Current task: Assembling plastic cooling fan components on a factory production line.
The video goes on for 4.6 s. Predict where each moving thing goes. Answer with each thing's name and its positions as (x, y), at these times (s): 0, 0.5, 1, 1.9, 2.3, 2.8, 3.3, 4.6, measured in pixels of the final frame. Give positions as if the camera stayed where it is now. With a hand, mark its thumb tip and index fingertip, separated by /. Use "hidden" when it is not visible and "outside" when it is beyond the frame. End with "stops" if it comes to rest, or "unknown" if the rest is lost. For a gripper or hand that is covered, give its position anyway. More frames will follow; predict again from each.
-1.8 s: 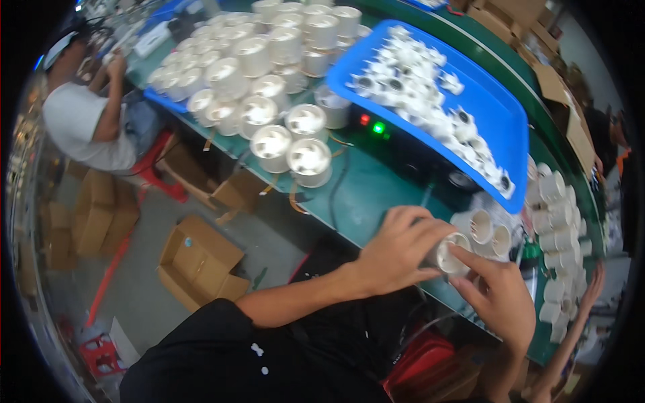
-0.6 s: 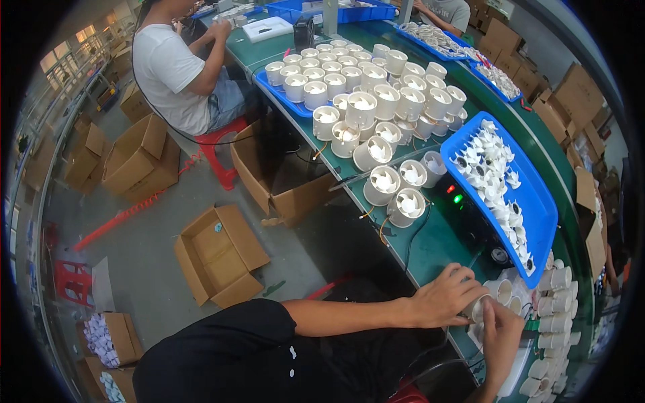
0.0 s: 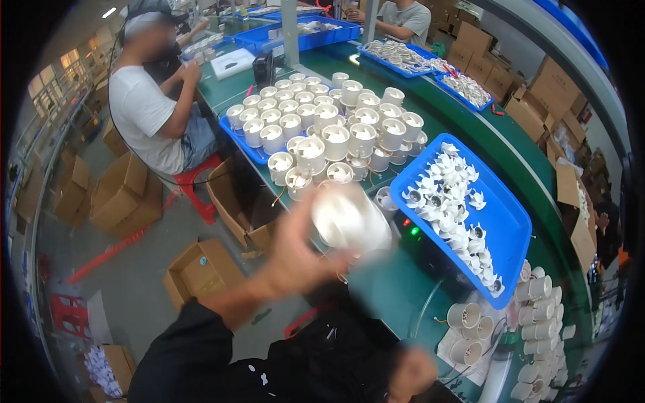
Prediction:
white fan housing with impeller: (346, 217) (321, 67) hidden hidden hidden hidden hidden hidden
white cylindrical fan housing: (464, 315) (464, 315) (464, 315) (456, 317) (438, 312) (439, 316) (438, 315) (437, 322)
white plastic fan impeller: (477, 200) (477, 200) (477, 200) (477, 200) (477, 200) (481, 192) (480, 283) (439, 322)
left hand: (359, 255)/(345, 187) (330, 75)/(313, 59) (318, 65)/(315, 52) (442, 329)/(461, 300) (430, 329)/(442, 295) (432, 332)/(445, 298) (430, 331)/(443, 298) (426, 337)/(444, 306)
right hand: (414, 346)/(399, 356) (405, 323)/(393, 333) (390, 323)/(384, 335) (457, 379)/(446, 380) (504, 225)/(498, 227) (487, 200)/(488, 202) (481, 299)/(483, 308) (467, 329)/(469, 326)

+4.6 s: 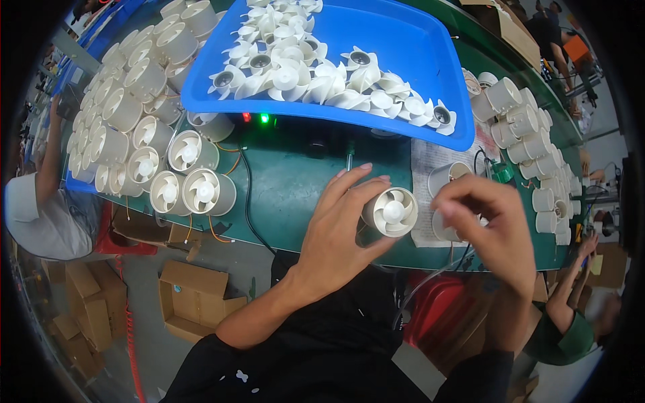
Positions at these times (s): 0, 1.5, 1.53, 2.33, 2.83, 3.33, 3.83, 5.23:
white cylindrical fan housing: (391, 213) (396, 219) (395, 218) (404, 233) (406, 227) (415, 202) (161, 245) hidden
white plastic fan impeller: (394, 212) (397, 218) (396, 217) (406, 232) (406, 226) (409, 208) (161, 248) hidden
left hand: (392, 234)/(387, 186) (386, 239)/(394, 193) (386, 238)/(394, 193) (391, 246)/(405, 203) (392, 246)/(406, 202) (420, 238)/(416, 208) (208, 263)/(132, 209) (115, 193)/(125, 184)
right hand: (440, 205)/(440, 198) (421, 224)/(438, 243) (434, 231)/(449, 253) (424, 227)/(435, 243) (435, 236)/(450, 255) (458, 231)/(450, 256) (398, 212)/(415, 217) (367, 224)/(379, 224)

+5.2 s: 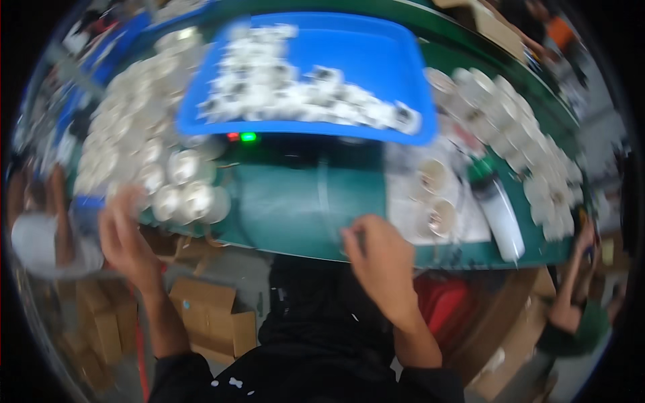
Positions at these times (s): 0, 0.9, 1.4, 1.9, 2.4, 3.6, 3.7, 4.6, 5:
white cylindrical fan housing: (437, 219) (383, 228) (379, 222) stops
white plastic fan impeller: (324, 77) (324, 77) (324, 77) (370, 48) (397, 50) (405, 187) (398, 200) (367, 227) (374, 222)
left hand: (126, 208)/(134, 201) (377, 252)/(376, 203) (383, 243)/(374, 189) (384, 241)/(376, 190) (386, 240)/(375, 188) (377, 247)/(371, 199) (378, 248)/(372, 199) unknown
right hand: (350, 233)/(361, 233) (397, 208)/(403, 191) (357, 61)/(357, 55) (387, 54)/(385, 49) (399, 46)/(400, 40) (428, 210)/(427, 212) (426, 211)/(429, 204) (393, 228)/(392, 217) (463, 193)/(474, 238)

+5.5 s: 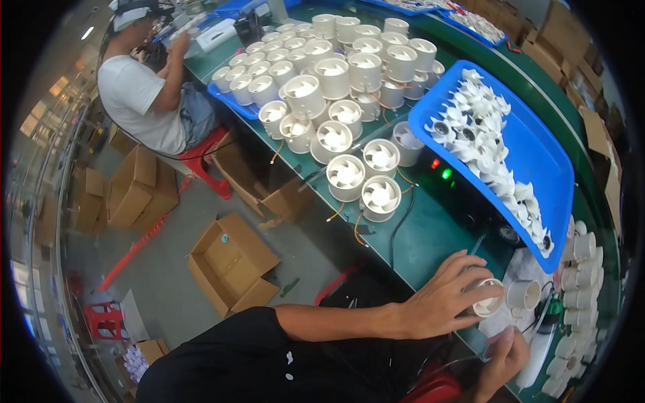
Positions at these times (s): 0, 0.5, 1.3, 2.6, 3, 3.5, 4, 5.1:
white cylindrical fan housing: (487, 297) (335, 93) hidden hidden hidden hidden hidden hidden
white cylindrical fan housing: (524, 295) (524, 295) (524, 295) (486, 296) (485, 291) (482, 291) hidden (481, 294)
white plastic fan impeller: (488, 299) (336, 92) hidden hidden hidden hidden hidden hidden
white plastic fan impeller: hidden hidden hidden (520, 194) (518, 173) (521, 176) (518, 178) (500, 299)
left hand: (473, 320)/(496, 289) (355, 121)/(339, 69) (371, 123)/(387, 86) (480, 316)/(500, 264) (476, 313)/(495, 270) (475, 311)/(494, 269) unknown
right hand: (510, 326)/(491, 345) (454, 307)/(450, 321) (452, 308)/(450, 322) (525, 185)/(532, 193) (525, 171)/(527, 171) (529, 182)/(535, 179) (524, 175)/(530, 183) (512, 303)/(511, 302)

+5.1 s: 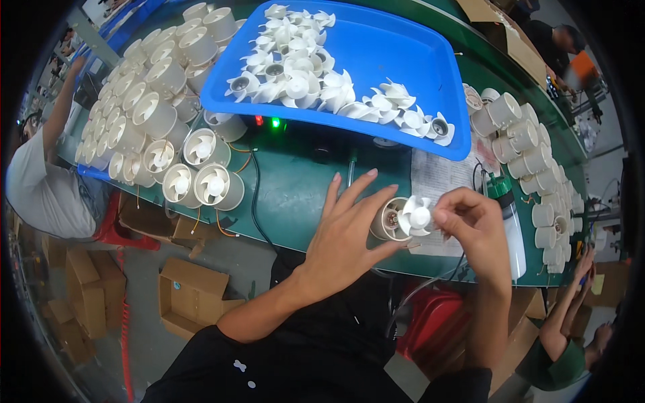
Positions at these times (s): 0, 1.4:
white plastic fan impeller: (416, 216) (398, 221)
right hand: (433, 214)/(432, 212) (447, 203)/(455, 231)

